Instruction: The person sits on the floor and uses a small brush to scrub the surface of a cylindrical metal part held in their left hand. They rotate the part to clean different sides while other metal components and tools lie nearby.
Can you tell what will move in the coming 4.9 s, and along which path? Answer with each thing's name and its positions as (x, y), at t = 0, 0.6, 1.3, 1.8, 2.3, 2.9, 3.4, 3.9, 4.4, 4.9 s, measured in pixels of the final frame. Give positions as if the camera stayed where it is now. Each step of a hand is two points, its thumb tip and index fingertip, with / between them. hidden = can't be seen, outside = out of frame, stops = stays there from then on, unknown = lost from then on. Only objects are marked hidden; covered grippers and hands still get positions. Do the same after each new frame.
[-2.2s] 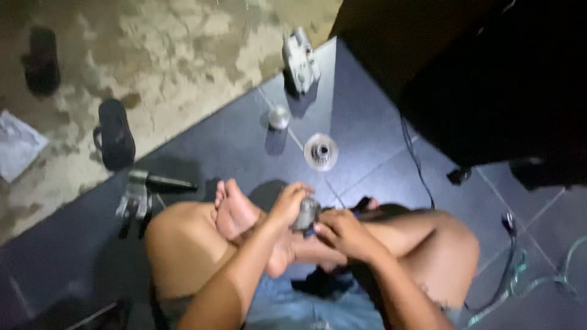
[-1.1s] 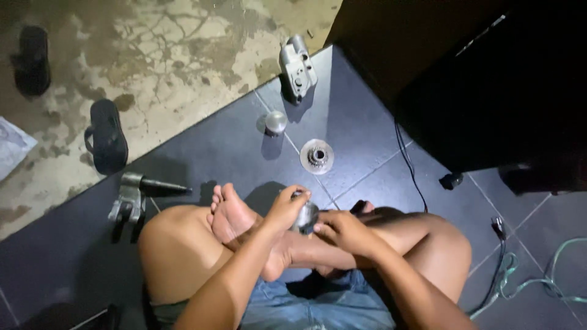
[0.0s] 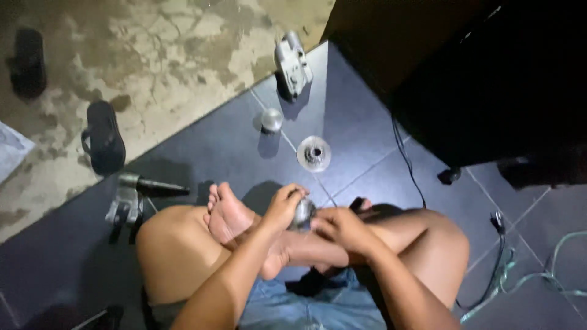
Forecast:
small blue-handled brush: (336, 217) (333, 216) (330, 212) (329, 213) (340, 205) (335, 212) (339, 205) (337, 204) (330, 214) (331, 211)
left hand: (301, 192)/(306, 194) (299, 194)/(307, 191) (303, 193)/(310, 190) (300, 195)/(310, 187) (301, 195)/(312, 189) (300, 201)/(311, 187) (301, 196)/(313, 190) (298, 190)/(313, 192) (296, 191)/(310, 192) (290, 186)/(306, 189)
right hand: (314, 225)/(321, 228) (312, 224)/(320, 225) (312, 222)/(316, 222) (312, 226)/(321, 226) (319, 211)/(325, 213) (316, 225)/(322, 225) (322, 210)/(325, 212) (322, 206)/(325, 210) (313, 222)/(320, 222) (316, 221)/(322, 219)

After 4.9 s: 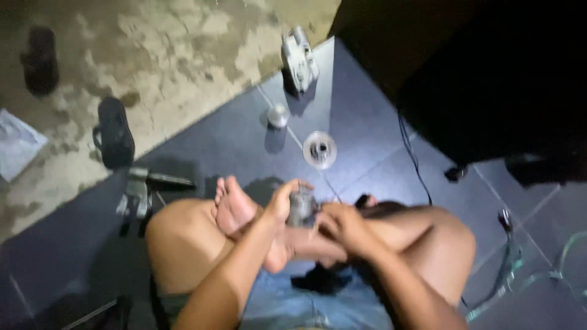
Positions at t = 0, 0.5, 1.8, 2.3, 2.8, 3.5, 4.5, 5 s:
small blue-handled brush: (336, 210) (340, 203) (328, 204) (339, 193) (340, 199) (336, 203) stops
left hand: (295, 184)/(310, 188) (298, 188)/(312, 193) (289, 189)/(303, 185) stops
right hand: (321, 220)/(326, 218) (321, 205)/(331, 207) (310, 213)/(322, 213) (316, 205)/(331, 199) (311, 217)/(329, 207) (299, 222)/(317, 211) stops

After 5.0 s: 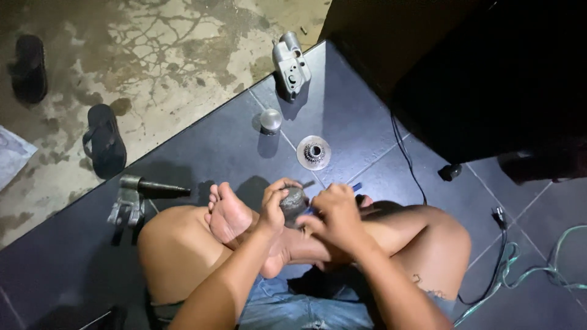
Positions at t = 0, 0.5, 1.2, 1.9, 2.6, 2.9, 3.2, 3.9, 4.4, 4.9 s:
dull gray metal piston: (293, 204) (295, 206) (296, 206) (295, 206) (301, 202) (306, 199) (300, 200) (296, 201) (296, 199) (300, 202)
small blue-handled brush: (331, 201) (337, 198) (340, 200) (337, 201) (340, 196) (341, 191) (343, 190) (331, 199) (333, 194) (345, 190)
left hand: (284, 192)/(298, 188) (285, 191)/(298, 187) (288, 191)/(299, 189) (287, 190)/(300, 188) (288, 190)/(298, 176) (295, 194)/(302, 174) (292, 192)/(300, 180) (295, 193)/(301, 185) (285, 188)/(300, 179) (288, 193)/(304, 182)
right hand: (298, 223)/(317, 211) (303, 214)/(322, 206) (309, 207)/(325, 201) (307, 208)/(325, 207) (315, 197)/(325, 195) (320, 190)/(329, 191) (317, 194)/(329, 191) (303, 210)/(320, 204) (303, 209)/(321, 202) (316, 196)/(334, 195)

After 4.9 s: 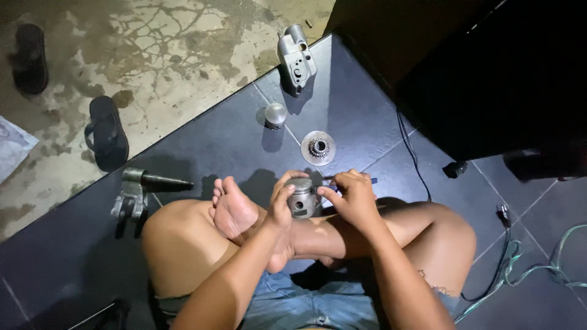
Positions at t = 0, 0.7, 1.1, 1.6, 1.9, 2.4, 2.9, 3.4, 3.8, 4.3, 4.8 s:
small blue-handled brush: (347, 185) (335, 195) (347, 189) (346, 186) (346, 186) (339, 186) (336, 190) (348, 188) (342, 191) (347, 188) (342, 191)
left hand: (290, 188)/(305, 177) (296, 189)/(305, 180) (300, 190)/(304, 179) (297, 187)/(303, 178) (298, 188)/(305, 180) (293, 188)/(304, 180) (290, 184)/(306, 178) (294, 184)/(308, 174) (302, 187)/(311, 170) (296, 187)/(309, 174) (292, 189)/(308, 178)
right hand: (318, 191)/(336, 190) (302, 210)/(321, 202) (324, 194)/(337, 192) (322, 193)/(332, 190) (323, 195)/(333, 191) (315, 199)/(327, 192) (312, 202)/(326, 193) (327, 192)/(339, 188) (319, 198)/(332, 193) (327, 191)/(340, 191) (320, 196)/(332, 193)

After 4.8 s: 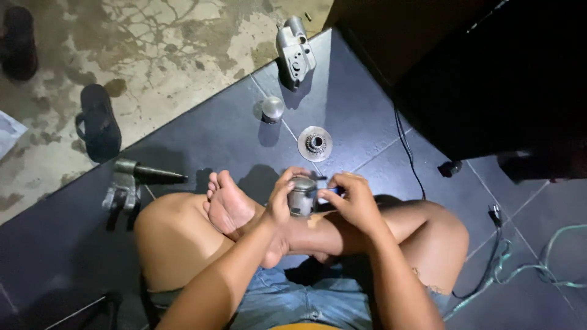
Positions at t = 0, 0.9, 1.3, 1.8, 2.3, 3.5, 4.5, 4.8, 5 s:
left hand: (292, 185)/(308, 174) (297, 181)/(306, 163) (298, 183)/(308, 168) (297, 180)/(307, 167) (299, 182)/(305, 167) (303, 188)/(306, 165) (300, 188)/(300, 167) stops

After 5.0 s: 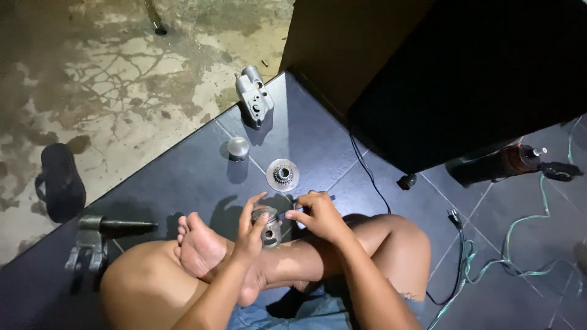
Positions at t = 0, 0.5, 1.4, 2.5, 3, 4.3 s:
left hand: (267, 215)/(265, 195) (270, 210)/(268, 189) (268, 204)/(273, 203) (267, 201)/(271, 201) (269, 202)/(271, 201) (272, 203)/(273, 198)
right hand: (287, 216)/(299, 211) (287, 218)/(298, 211) (286, 217)/(297, 213) (284, 221)/(299, 214) (289, 212)/(303, 208) (278, 225)/(296, 215)

